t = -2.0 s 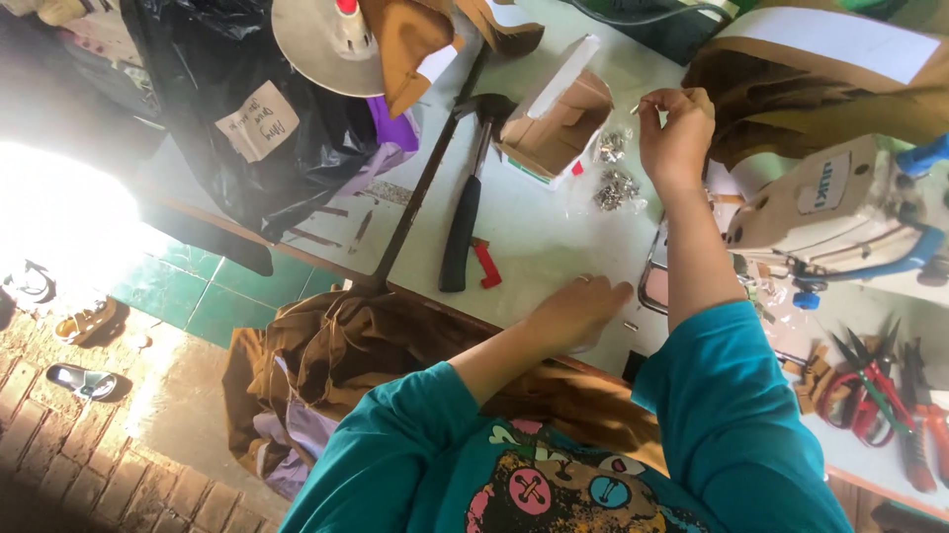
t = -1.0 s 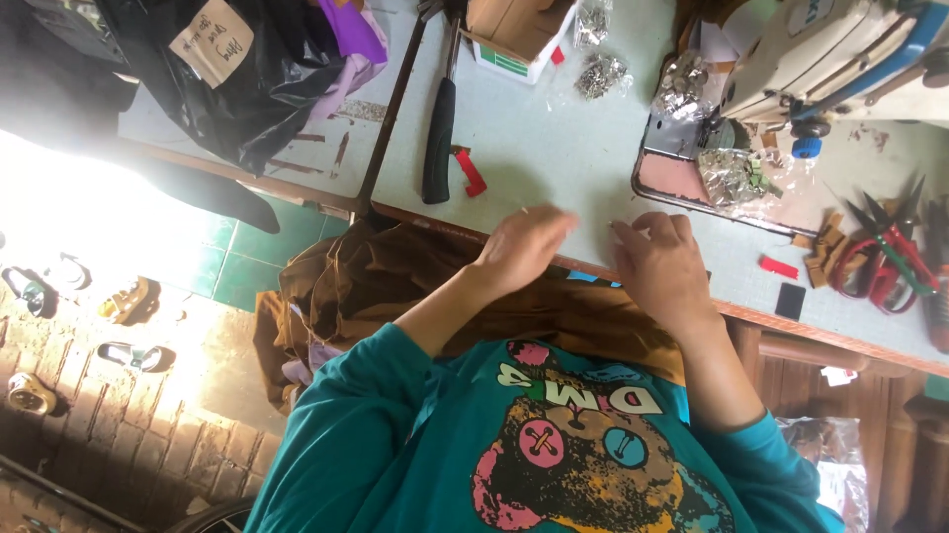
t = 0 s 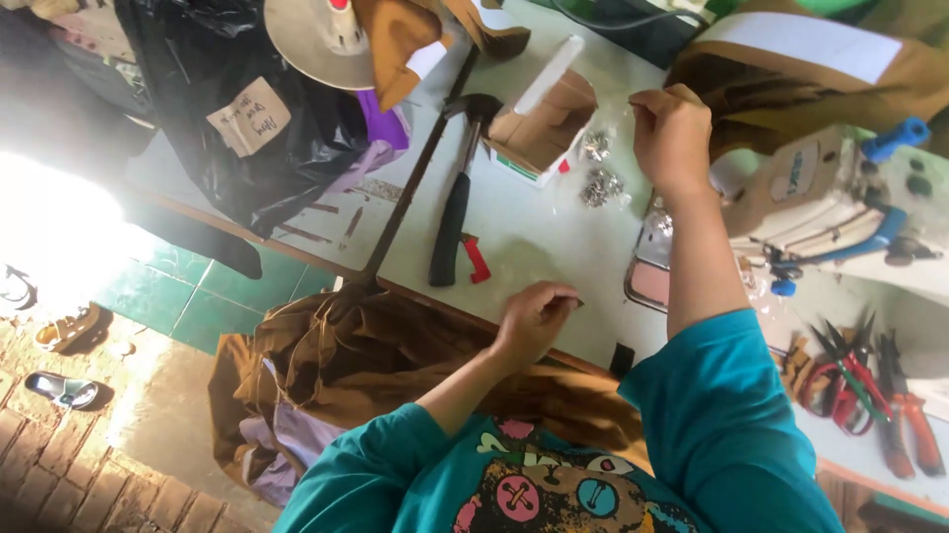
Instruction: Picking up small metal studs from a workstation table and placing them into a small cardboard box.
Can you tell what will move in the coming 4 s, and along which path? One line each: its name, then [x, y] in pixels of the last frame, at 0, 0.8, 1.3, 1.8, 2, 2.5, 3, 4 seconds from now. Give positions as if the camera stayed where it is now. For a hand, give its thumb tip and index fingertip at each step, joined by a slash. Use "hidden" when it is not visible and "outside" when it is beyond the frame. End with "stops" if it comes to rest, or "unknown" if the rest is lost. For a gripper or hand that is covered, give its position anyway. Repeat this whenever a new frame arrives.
clear bag of metal studs with green label: [756, 286] [756, 286] [752, 309] [745, 309] [746, 308] [740, 309] [746, 306] [720, 331]
left hand: [572, 303]/[577, 299] [622, 284]/[622, 263] [692, 309]/[726, 299] [694, 303]/[724, 301] [696, 302]/[721, 299] [698, 303]/[721, 302] [698, 303]/[713, 302] [685, 336]/[692, 327]
right hand: [646, 106]/[631, 97] [637, 288]/[635, 282] [789, 309]/[787, 295] [764, 315]/[756, 302] [764, 319]/[757, 302] [755, 314]/[753, 305] [790, 294]/[778, 284] [766, 300]/[755, 298]

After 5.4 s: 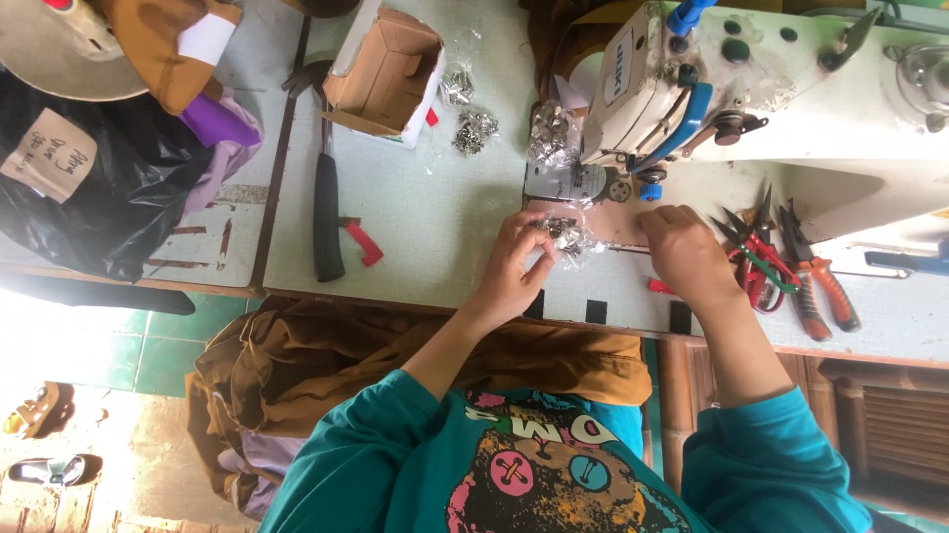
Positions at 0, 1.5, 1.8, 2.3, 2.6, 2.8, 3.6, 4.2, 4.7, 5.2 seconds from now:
clear bag of metal studs with green label: [568, 235] [574, 256] [527, 230] [488, 226] [493, 222] [493, 226] [494, 225] [499, 208] [502, 204] [473, 218]
left hand: [550, 255]/[545, 256] [554, 271]/[551, 273] [510, 254]/[505, 257] [456, 237]/[473, 220] [466, 232]/[466, 232] [472, 230]/[470, 228] [506, 252]/[479, 198] [507, 238]/[485, 194] [501, 208]/[505, 190] [474, 211]/[487, 192]
right hand: [657, 228]/[652, 230] [607, 238]/[594, 229] [523, 264]/[553, 186] [513, 239]/[503, 223] [535, 220]/[504, 220] [530, 225]/[490, 229] [523, 214]/[515, 211] [507, 214]/[514, 188] [505, 233]/[517, 188] [480, 221]/[481, 210]

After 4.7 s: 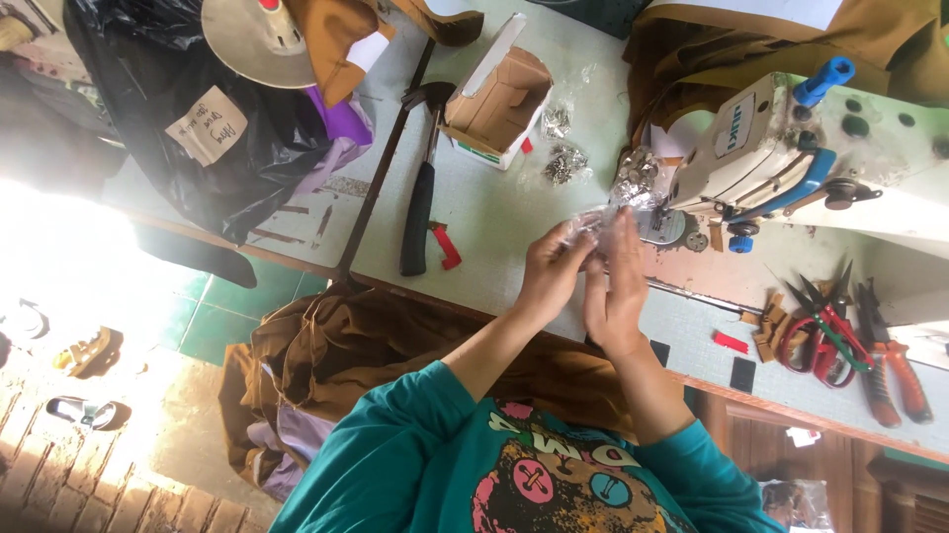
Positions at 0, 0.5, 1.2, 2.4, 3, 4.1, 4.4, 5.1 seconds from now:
clear bag of metal studs with green label: [593, 231] [562, 239] [535, 230] hidden hidden [483, 139] stops
small clear bag of metal studs: [565, 163] [565, 163] [565, 163] hidden hidden [569, 181] [555, 208] [556, 230]
left hand: [590, 235]/[596, 219] [569, 232]/[581, 218] [535, 205]/[544, 201] [473, 142]/[469, 133] [473, 150]/[467, 137] [544, 174]/[548, 164] [531, 201]/[532, 200] [549, 232]/[546, 209]
right hand: [596, 257]/[616, 217] [568, 243]/[573, 233] [539, 241]/[531, 214] [483, 130]/[492, 127] [496, 136]/[501, 123] [601, 167]/[600, 160] [585, 198]/[585, 186] [567, 233]/[570, 227]

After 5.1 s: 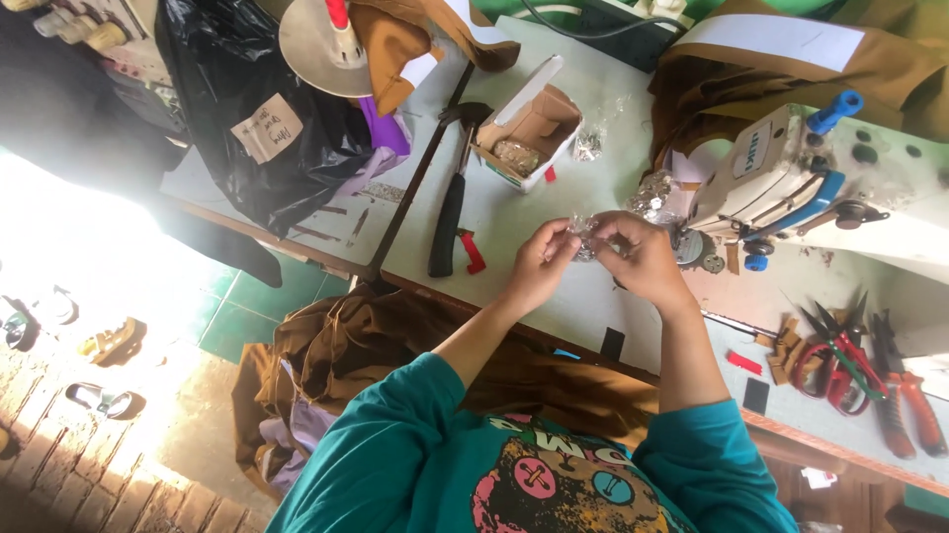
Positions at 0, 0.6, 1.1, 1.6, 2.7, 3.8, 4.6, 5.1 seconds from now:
small cardboard box: [526, 133] [526, 133] [526, 133] [526, 133] [514, 118] [525, 131] stops
small clear bag of metal studs: [583, 237] [601, 233] [602, 224] [606, 236] [530, 123] [530, 131] stops
small clear bag of silver studs: [587, 144] [587, 144] [587, 144] [587, 144] hidden [590, 141] [617, 233] [620, 238]
left hand: [575, 242]/[572, 220] [588, 231]/[599, 228] [588, 222]/[601, 227] [602, 237]/[601, 220] [501, 141]/[499, 130] [490, 159]/[470, 124] [614, 244]/[610, 243] [624, 250]/[628, 249]
right hand: [593, 241]/[595, 236] [614, 220]/[637, 214] [598, 234]/[602, 228] [604, 236]/[607, 233] [538, 136]/[556, 124] [573, 152]/[589, 126] [638, 241]/[671, 234] [622, 249]/[622, 241]

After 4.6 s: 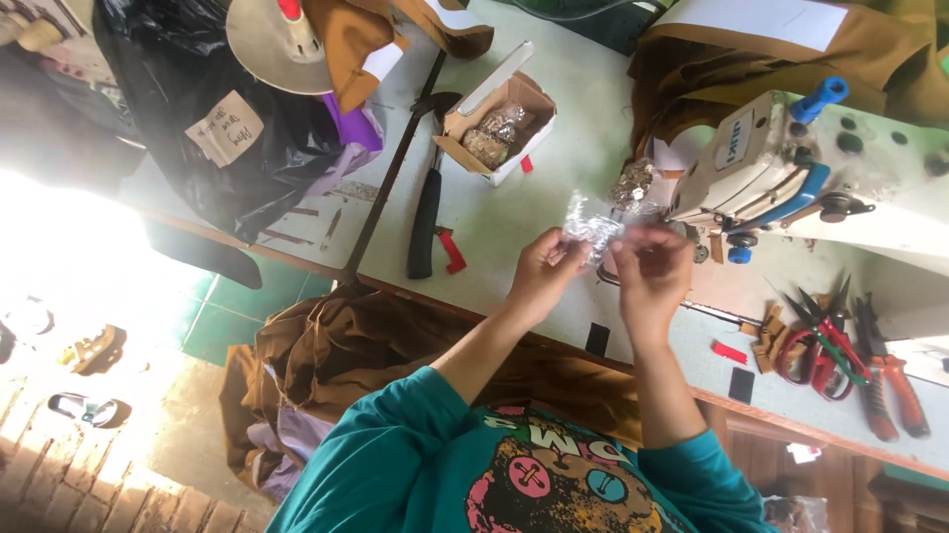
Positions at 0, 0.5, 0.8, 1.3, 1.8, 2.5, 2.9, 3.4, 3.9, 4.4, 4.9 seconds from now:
small clear bag of silver studs: [593, 230] [597, 235] [605, 231] [591, 254] [573, 259] [519, 116] [518, 113] stops
clear bag of shiny round stud caps: [635, 184] [635, 184] [635, 184] [635, 184] [635, 184] [635, 184] [635, 184] [635, 184] [636, 182] [613, 214] [572, 202]
left hand: [591, 241]/[587, 240] [601, 249]/[605, 247] [595, 253]/[573, 223] [585, 253]/[586, 242] [564, 241]/[558, 225] [493, 186]/[480, 158] [484, 179]/[491, 168] [486, 179]/[494, 168] [638, 199]/[644, 159] [597, 234]/[607, 189] [553, 220]/[571, 184]
right hand: [615, 238]/[648, 230] [599, 247]/[599, 239] [616, 246]/[612, 246] [589, 252]/[600, 243] [571, 267]/[567, 240] [527, 128]/[532, 107] [526, 102]/[523, 93] [521, 112]/[529, 101] [616, 275]/[623, 263] [607, 237]/[616, 223] [572, 220]/[570, 182]

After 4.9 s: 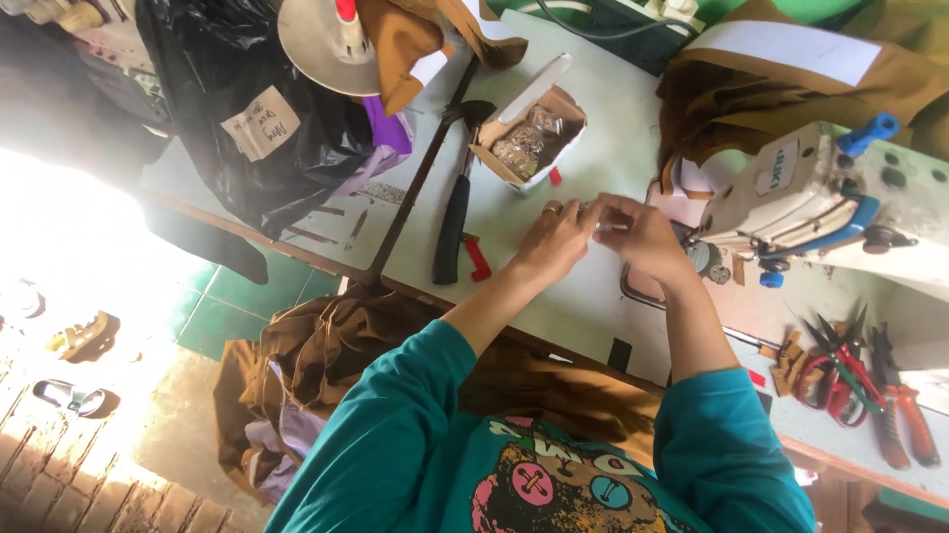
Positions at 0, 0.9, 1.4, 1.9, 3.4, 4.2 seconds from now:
small cardboard box: [528, 136] [547, 128] [545, 133] [550, 148] [553, 162] [591, 95]
clear bag of shiny round stud caps: [598, 219] [567, 125] [553, 142] [553, 142] hidden hidden
left hand: [576, 235]/[597, 202] [574, 153]/[573, 127] [466, 170]/[444, 117] [522, 153]/[520, 141] [537, 203]/[551, 152] [578, 133]/[588, 87]
right hand: [599, 237]/[598, 199] [568, 174]/[577, 146] [612, 139]/[631, 105] [597, 135]/[595, 133] [588, 180]/[587, 168] [613, 279]/[623, 260]

